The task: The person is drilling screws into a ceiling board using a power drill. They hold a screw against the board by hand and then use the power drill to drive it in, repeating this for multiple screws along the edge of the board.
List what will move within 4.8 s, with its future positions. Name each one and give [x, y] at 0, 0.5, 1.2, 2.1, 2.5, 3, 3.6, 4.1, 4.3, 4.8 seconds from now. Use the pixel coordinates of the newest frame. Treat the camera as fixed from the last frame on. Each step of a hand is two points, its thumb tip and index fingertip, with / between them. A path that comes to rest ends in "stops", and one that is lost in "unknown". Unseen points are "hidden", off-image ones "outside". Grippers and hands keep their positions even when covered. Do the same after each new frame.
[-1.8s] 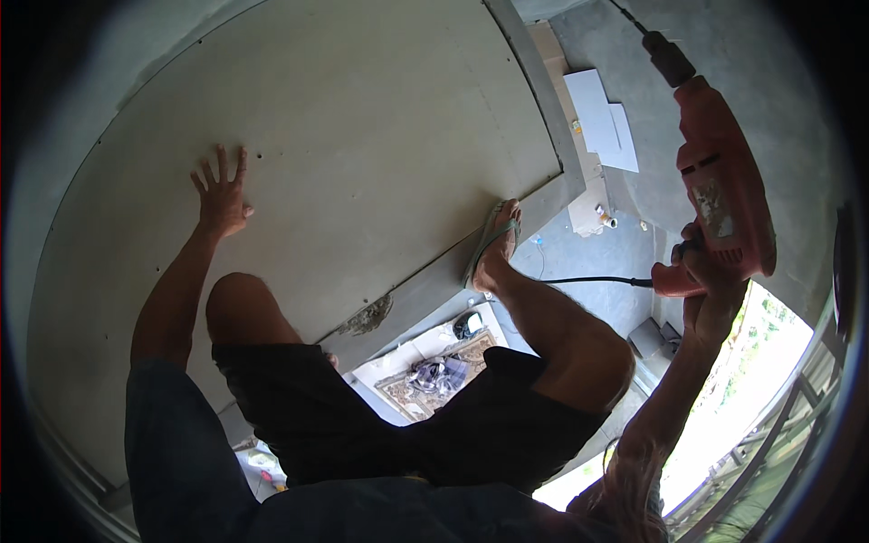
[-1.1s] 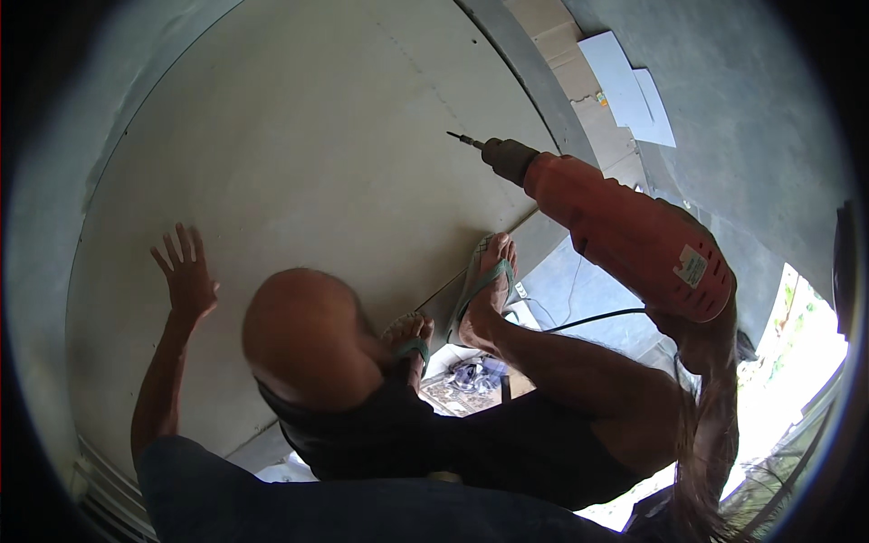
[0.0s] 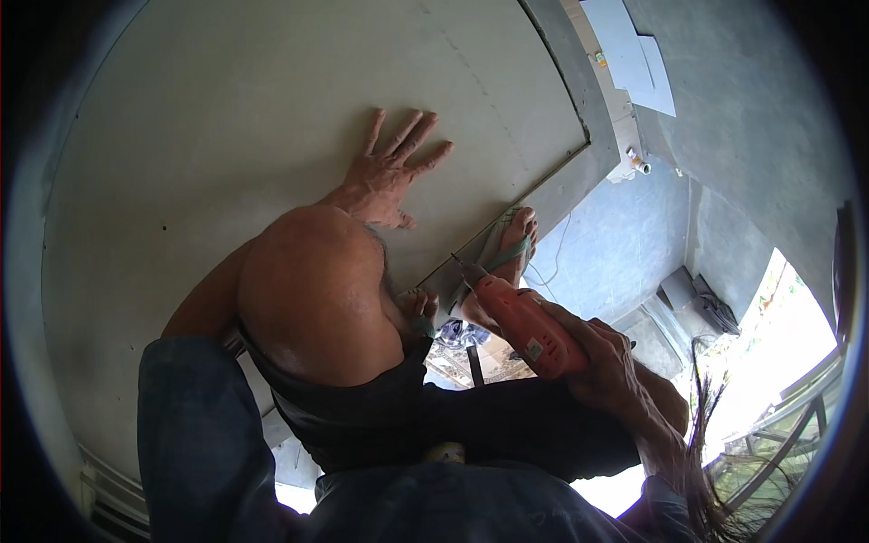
red corded power drill: [523, 323] [523, 315] [526, 316] [515, 310] [516, 304] [514, 302] [508, 299] [506, 311] [508, 302] [679, 279]
right hand: [558, 359]/[548, 303] [548, 355]/[549, 296] [547, 353]/[550, 296] [536, 347]/[535, 284] [528, 344]/[532, 278] [531, 341]/[535, 274] [532, 332]/[526, 270] [542, 339]/[518, 283] [536, 339]/[520, 276] [679, 357]/[702, 310]

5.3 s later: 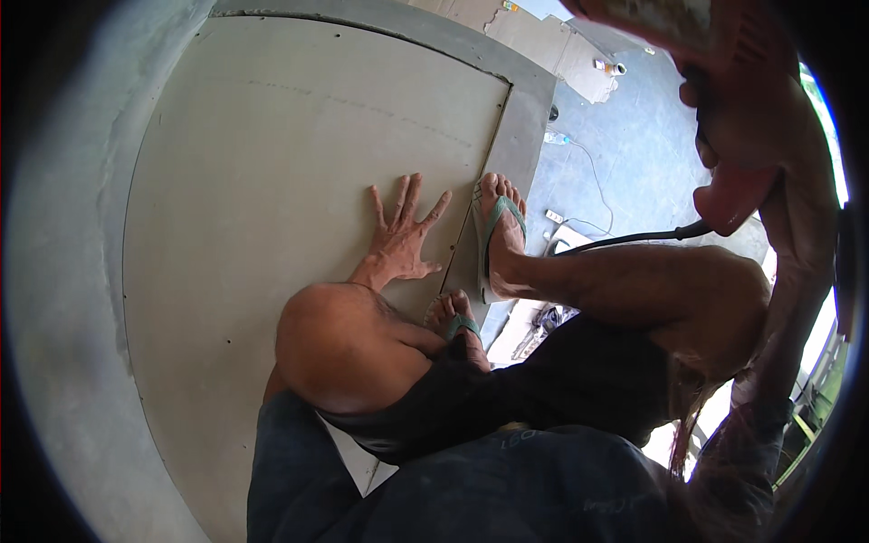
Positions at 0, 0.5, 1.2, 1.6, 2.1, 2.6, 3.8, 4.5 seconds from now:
red corded power drill: [706, 48] hidden outside outside outside outside outside outside
left hand: [448, 255]/[450, 192] [356, 391]/[341, 385] [545, 473]/[543, 460] [564, 441]/[555, 423] [563, 438]/[548, 436] [540, 434]/[529, 431] [520, 447]/[510, 444] [509, 449]/[502, 442]
right hand: [735, 140]/[719, 78] [738, 47]/outside outside outside outside outside outside outside

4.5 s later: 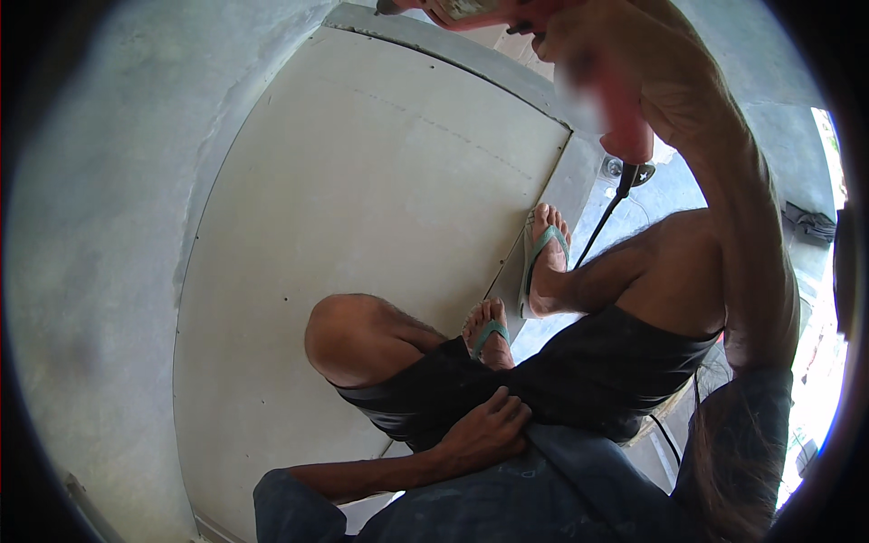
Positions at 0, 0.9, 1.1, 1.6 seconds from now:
red corded power drill: [557, 24] [557, 30] outside outside
right hand: [550, 37]/[531, 8] [544, 47]/[525, 17] [556, 51]/[531, 18] [555, 54]/[522, 12]

